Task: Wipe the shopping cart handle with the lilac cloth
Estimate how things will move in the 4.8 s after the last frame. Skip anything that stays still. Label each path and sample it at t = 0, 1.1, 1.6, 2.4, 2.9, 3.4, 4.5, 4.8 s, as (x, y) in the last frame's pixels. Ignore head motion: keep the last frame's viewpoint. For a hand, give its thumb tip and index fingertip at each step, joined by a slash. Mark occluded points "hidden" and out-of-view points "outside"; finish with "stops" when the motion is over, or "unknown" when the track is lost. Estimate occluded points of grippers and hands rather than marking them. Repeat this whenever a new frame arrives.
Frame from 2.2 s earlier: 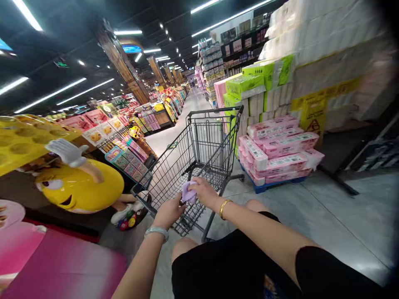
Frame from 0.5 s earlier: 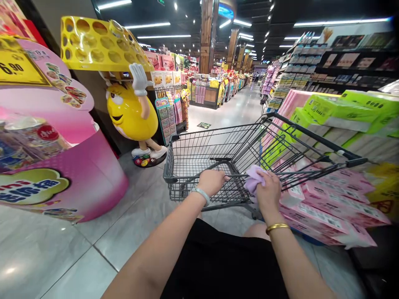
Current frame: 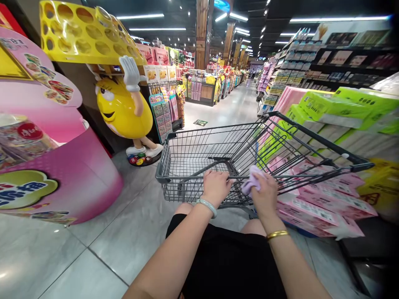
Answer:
dark grey wire shopping cart: (228, 159) (238, 168) (235, 167) (236, 168) (240, 171) (240, 170) (245, 169) (245, 168)
lilac cloth: (252, 179) (266, 191) (258, 189) (276, 200) (305, 204) (317, 213) (315, 221) (294, 209)
left hand: (234, 180)/(226, 182) (250, 192)/(248, 179) (252, 196)/(247, 191) (254, 194)/(248, 191) (256, 192)/(248, 192) (277, 203)/(275, 193) (273, 203)/(274, 197) (265, 200)/(264, 197)
right hand: (256, 185)/(255, 174) (267, 195)/(260, 184) (268, 201)/(257, 191) (280, 194)/(278, 191) (311, 202)/(307, 199) (327, 209)/(322, 205) (330, 214)/(325, 212) (304, 207)/(299, 204)

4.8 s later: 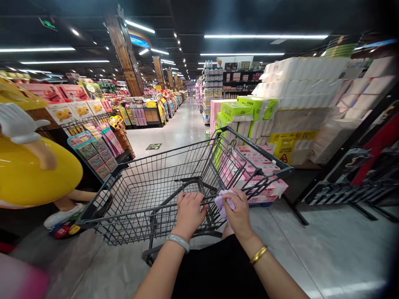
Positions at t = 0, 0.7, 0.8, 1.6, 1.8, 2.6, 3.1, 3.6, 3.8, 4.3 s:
dark grey wire shopping cart: (182, 184) (184, 184) (183, 184) (184, 182) (183, 182) (181, 187) (179, 188) (175, 190) (174, 193) (169, 196)
lilac cloth: (223, 202) (226, 196) (223, 201) (210, 199) (214, 196) (223, 205) (225, 199) (231, 195) (227, 197) (226, 190)
left hand: (205, 204)/(203, 203) (220, 203)/(221, 196) (220, 205)/(221, 202) (207, 210)/(206, 209) (212, 211)/(213, 203) (223, 227)/(220, 212) (233, 205)/(222, 202) (235, 208)/(222, 204) (236, 211)/(223, 204) (235, 213)/(221, 201)
right hand: (228, 197)/(225, 195) (227, 198)/(222, 196) (227, 201)/(221, 200) (216, 207)/(211, 208) (217, 200)/(213, 198) (227, 228)/(219, 210) (228, 205)/(222, 200) (223, 193)/(215, 191) (229, 201)/(213, 191) (223, 186)/(215, 187)

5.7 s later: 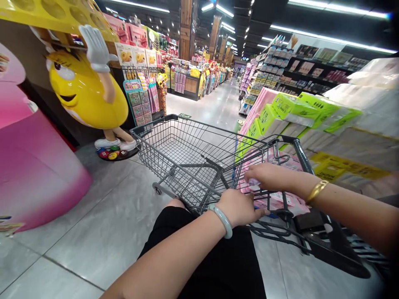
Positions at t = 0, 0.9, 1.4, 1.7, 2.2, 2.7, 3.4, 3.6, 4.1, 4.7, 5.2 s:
dark grey wire shopping cart: (209, 166) (202, 161) (200, 161) (202, 160) (207, 163) (215, 161) (227, 160) (226, 160) (229, 157) (230, 156) (251, 156)
lilac cloth: (253, 180) (258, 174) (261, 170) (270, 186) (273, 191) (281, 210) (312, 245) (297, 233) (350, 241) (353, 235) (315, 212)
left hand: (269, 212)/(250, 200) (270, 215)/(250, 201) (269, 214)/(250, 195) (269, 216)/(251, 199) (267, 211)/(253, 196) (262, 209)/(255, 196) (268, 203)/(256, 192) (267, 202)/(256, 192) (263, 198)/(245, 202) (256, 199)/(239, 204) (260, 190)/(265, 186)

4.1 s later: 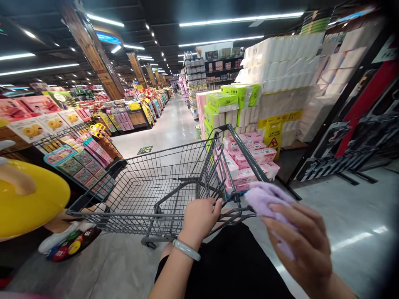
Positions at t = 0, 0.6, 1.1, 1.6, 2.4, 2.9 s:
dark grey wire shopping cart: (178, 181) (177, 181) (177, 180) (179, 178) (168, 182) (153, 186)
lilac cloth: (269, 205) (265, 202) (240, 198) (224, 199) (194, 196) (170, 212)
left hand: (221, 200)/(213, 211) (215, 205)/(207, 218) (197, 207)/(203, 198) (223, 240)/(226, 248) (150, 254)/(154, 271) (165, 245)/(172, 229)
right hand: (265, 220)/(260, 221) (272, 208)/(263, 198) (251, 208)/(242, 206) (233, 214)/(224, 216) (197, 216)/(187, 213) (180, 225)/(167, 228)

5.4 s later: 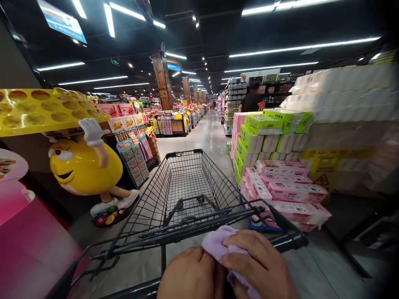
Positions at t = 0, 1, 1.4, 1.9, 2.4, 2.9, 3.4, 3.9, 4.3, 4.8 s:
dark grey wire shopping cart: (189, 198) (196, 199) (198, 196) (200, 192) (208, 189) (205, 187) (202, 189) (204, 189) (206, 190) (208, 192)
lilac cloth: (223, 245) (269, 241) (267, 242) (252, 238) (272, 230) (278, 225) (264, 229) (263, 226) (245, 236) (238, 249)
left hand: (213, 255)/(216, 268) (221, 254)/(215, 271) (221, 253)/(216, 260) (218, 237)/(211, 248) (219, 225)/(210, 236) (222, 235)/(215, 218) (221, 237)/(211, 238) (183, 248)/(176, 235) (199, 249)/(191, 239) (208, 267)/(217, 247)
right hand: (253, 259)/(237, 256) (279, 265)/(269, 254) (281, 267)/(270, 260) (266, 258)/(256, 256) (269, 252)/(262, 251) (276, 247)/(268, 244) (262, 250)/(254, 248) (264, 249)/(255, 246) (252, 258)/(251, 247) (245, 274)/(239, 274)

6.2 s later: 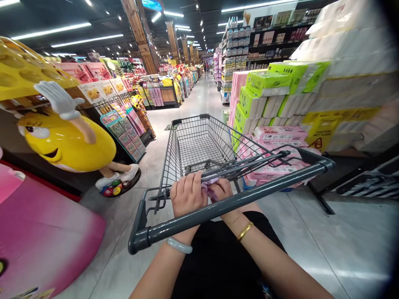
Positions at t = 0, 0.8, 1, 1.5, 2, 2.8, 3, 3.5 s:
dark grey wire shopping cart: (199, 158) (209, 153) (212, 150) (206, 151) stops
lilac cloth: (211, 187) (227, 184) (232, 182) (227, 183) (229, 179) (241, 181) (239, 183) (244, 182)
left hand: (203, 188)/(201, 172) (222, 179)/(222, 163) (221, 178)/(220, 165) (214, 177)/(213, 168) (220, 177)/(213, 158) (218, 179)/(222, 163) (232, 178)/(234, 161) (236, 178)/(239, 163)
right hand: (214, 191)/(210, 187) (228, 186)/(227, 183) (233, 186)/(233, 182) (233, 186)/(233, 180) (234, 184)/(234, 180) (243, 183)/(243, 179) (238, 181)/(238, 179) (242, 183)/(243, 180)

